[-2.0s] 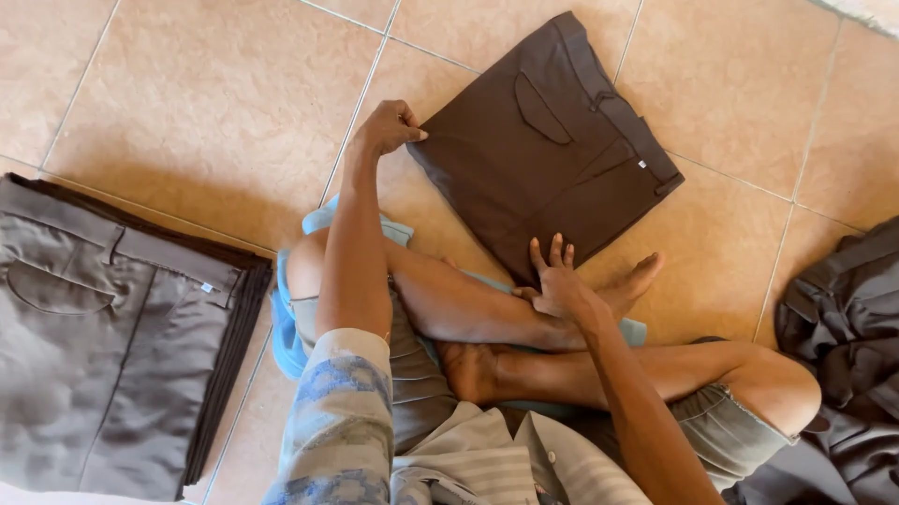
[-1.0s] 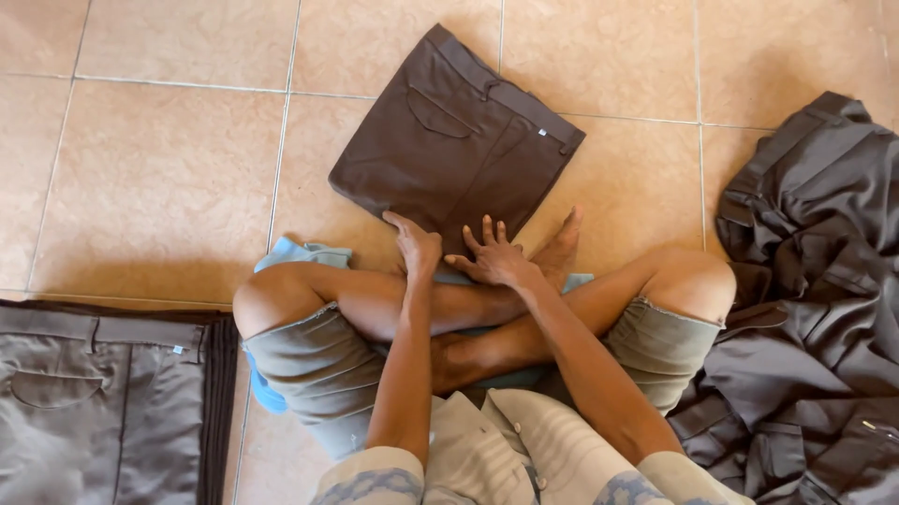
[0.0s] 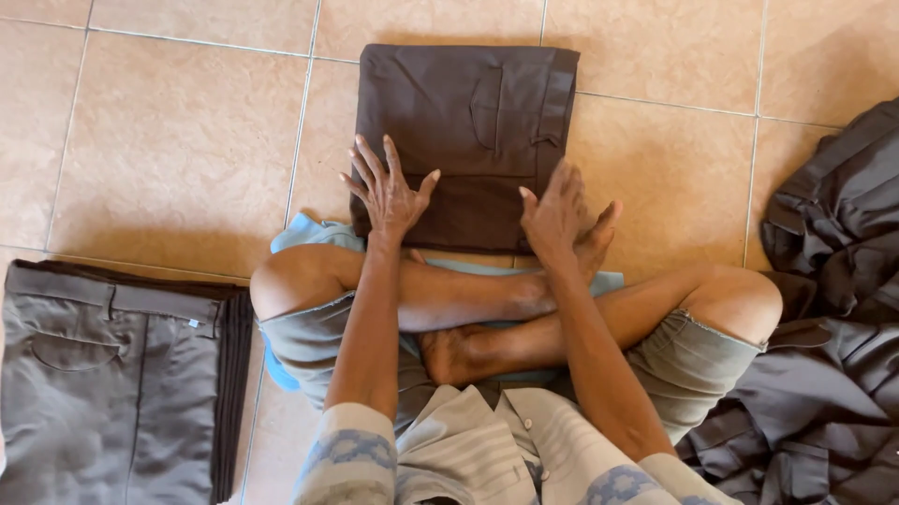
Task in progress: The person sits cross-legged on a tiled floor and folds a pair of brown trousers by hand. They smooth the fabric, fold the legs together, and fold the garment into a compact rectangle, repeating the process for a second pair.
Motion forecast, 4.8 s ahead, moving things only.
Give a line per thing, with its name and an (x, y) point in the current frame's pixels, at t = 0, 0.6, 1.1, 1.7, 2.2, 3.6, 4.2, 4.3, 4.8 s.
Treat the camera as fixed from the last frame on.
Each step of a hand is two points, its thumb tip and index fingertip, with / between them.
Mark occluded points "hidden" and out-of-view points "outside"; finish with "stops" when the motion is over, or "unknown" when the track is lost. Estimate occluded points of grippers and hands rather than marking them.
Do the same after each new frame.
folded brown trousers: (464, 146) (465, 144) (465, 144) (467, 140) (469, 142) (420, 164) (60, 387) (48, 390) (250, 224)
left hand: (440, 176)/(385, 136) (438, 173)/(382, 141) (438, 178)/(382, 135) (382, 164)/(345, 145) (386, 156)/(348, 156) (310, 175)/(298, 172) outside outside (188, 300)/(189, 317)
right hand: (525, 189)/(567, 161) (508, 194)/(535, 166) (545, 187)/(574, 176) (541, 203)/(567, 189) (547, 170)/(564, 186) (496, 127)/(510, 135) (87, 286)/(103, 268) (75, 290)/(92, 279) (348, 175)/(363, 154)

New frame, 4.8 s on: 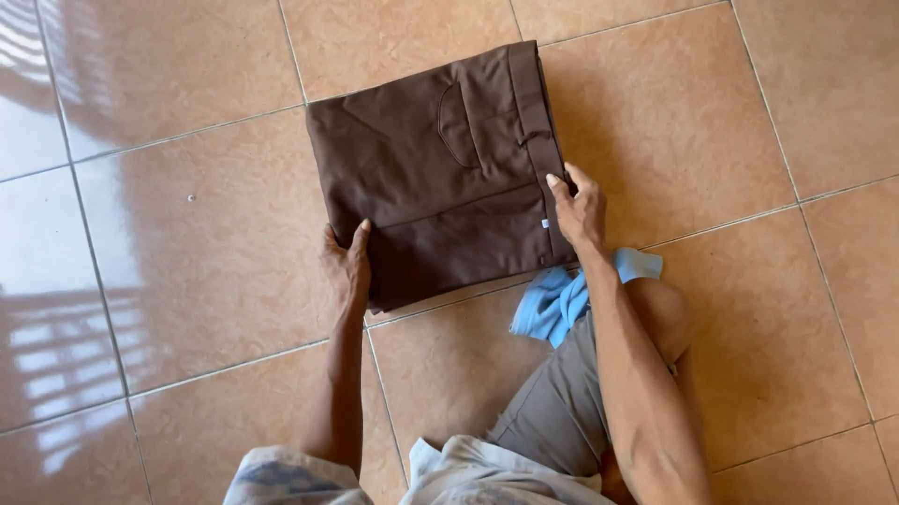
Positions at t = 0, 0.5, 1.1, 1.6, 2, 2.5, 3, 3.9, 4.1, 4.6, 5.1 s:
folded brown trousers: (441, 180) (435, 176) (129, 232) stops
left hand: (370, 219)/(357, 234) (378, 245)/(354, 213) (323, 258)/(292, 238) (305, 221)/(253, 203) (552, 188)/(535, 135) (834, 421)/(882, 359) outside outside/(736, 504) (682, 495)/(715, 479) outside (811, 280)/(871, 257)
right hand: (552, 175)/(564, 164) (524, 194)/(551, 158) (435, 182)/(452, 140) (433, 149)/(460, 108) (666, 245)/(726, 230) outside outside outside outside outside (828, 369)/(875, 373)

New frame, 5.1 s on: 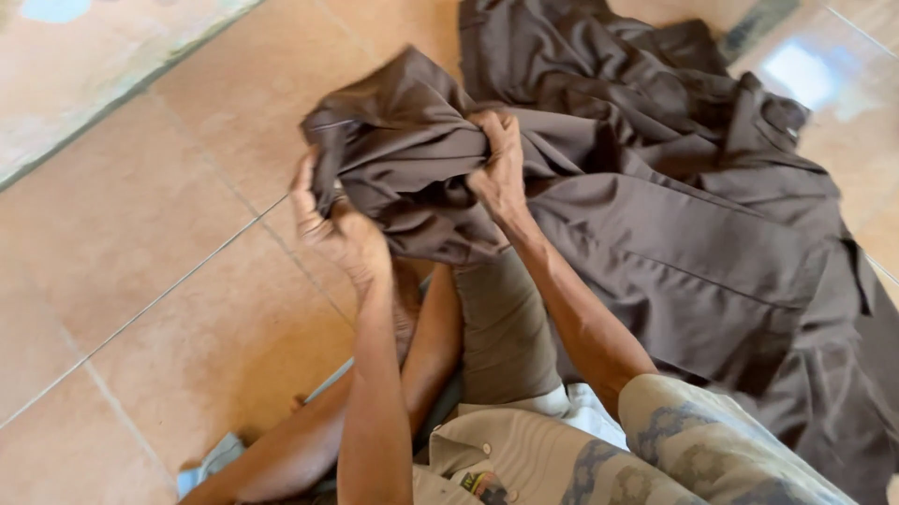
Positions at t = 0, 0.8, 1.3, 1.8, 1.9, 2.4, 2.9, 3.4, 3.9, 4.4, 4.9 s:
loose brown trousers: (485, 175) (293, 252) (275, 250) (194, 300) (207, 290) (228, 329) (220, 322) (217, 339) (240, 339) (238, 347) (257, 351)
left hand: (332, 184)/(309, 146) (238, 359)/(186, 381) (286, 327)/(257, 330) (166, 398)/(208, 371) (165, 395)/(209, 370) (199, 342)/(163, 314) (237, 366)/(182, 352) (200, 403)/(192, 394) (309, 347)/(296, 336) (285, 307)/(252, 293) (297, 333)/(276, 317)
right hand: (456, 155)/(463, 126) (350, 253)/(341, 190) (365, 203)/(367, 186) (264, 304)/(237, 274) (287, 288)/(272, 252) (229, 434)/(265, 377) (296, 359)/(297, 349) (319, 381)/(314, 331) (254, 307)/(242, 271) (303, 329)/(322, 294) (290, 274)/(290, 258)

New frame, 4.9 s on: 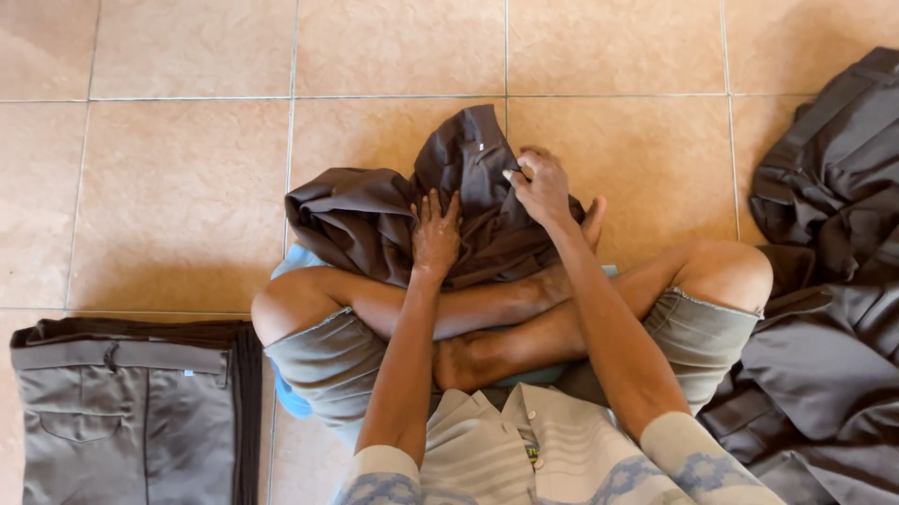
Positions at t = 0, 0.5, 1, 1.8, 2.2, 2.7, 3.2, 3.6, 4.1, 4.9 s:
loose brown trousers: (435, 210) (412, 212) (408, 218) (425, 201) (413, 167) (415, 181) (425, 187) (432, 203) (421, 202) (408, 167)
left hand: (459, 220)/(455, 194) (489, 238)/(461, 174) (425, 201)/(420, 195) (304, 194)/(306, 200) (328, 131)/(317, 128) (423, 192)/(416, 191) (498, 175)/(500, 162) (471, 174)/(479, 159) (440, 167)/(424, 158) (226, 198)/(227, 207)
right hand: (507, 171)/(515, 158) (508, 229)/(487, 208) (483, 216)/(467, 170) (515, 230)/(538, 208) (489, 216)/(490, 200) (519, 231)/(520, 222) (546, 167)/(546, 181) (528, 214)/(518, 194) (488, 188)/(503, 147) (594, 157)/(594, 145)

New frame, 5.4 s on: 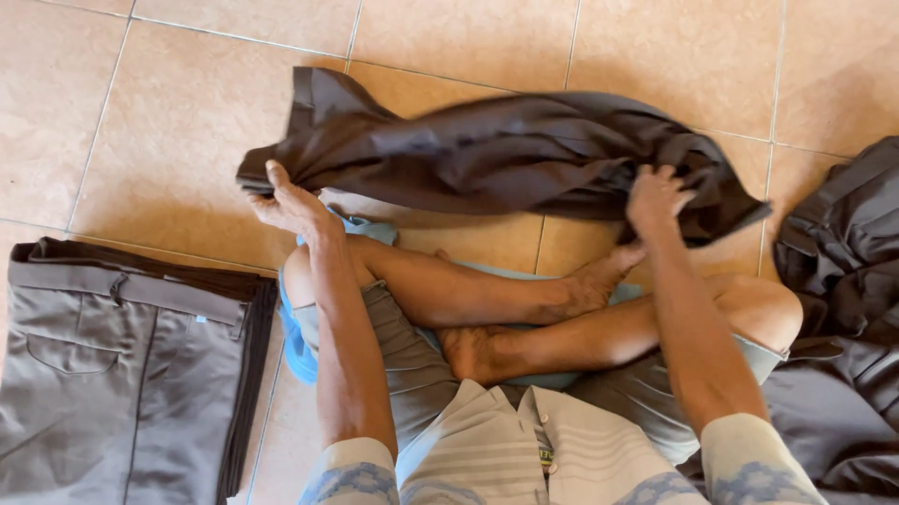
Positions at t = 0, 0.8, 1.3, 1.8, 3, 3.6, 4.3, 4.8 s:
loose brown trousers: (492, 154) (522, 183) (521, 171) (524, 175) (517, 172) (530, 171) (560, 150) (507, 149)
left hand: (269, 162)/(268, 170) (271, 169)/(270, 181) (266, 183)/(261, 190) (271, 171)/(272, 179) (269, 162)/(263, 172) (342, 125)/(321, 136) (552, 197)/(536, 139) (427, 126)/(449, 103)
right hand: (648, 193)/(647, 175) (604, 161)/(614, 129) (636, 173)/(640, 180) (579, 199)/(578, 203) (604, 209)/(597, 198) (676, 163)/(662, 148) (604, 182)/(594, 174) (632, 174)/(629, 167)

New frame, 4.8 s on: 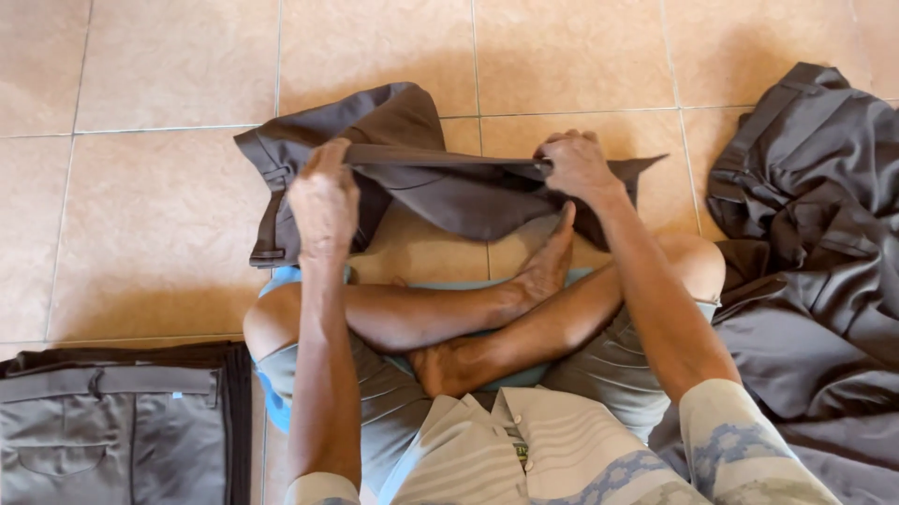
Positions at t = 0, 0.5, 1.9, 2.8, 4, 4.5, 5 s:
loose brown trousers: (421, 171) (422, 186) (417, 186) (419, 183) (419, 180) (400, 163) (406, 167)
left hand: (337, 169)/(350, 145) (301, 211)/(302, 198) (305, 217)/(304, 206) (304, 220)/(303, 206) (310, 205)/(312, 182) (309, 239)/(294, 211) (399, 238)/(391, 208)
right hand: (548, 165)/(544, 160) (578, 118)/(585, 125) (514, 189)/(532, 174) (509, 192)/(512, 170) (597, 127)/(580, 108) (575, 175)/(563, 173) (581, 179)/(599, 176)

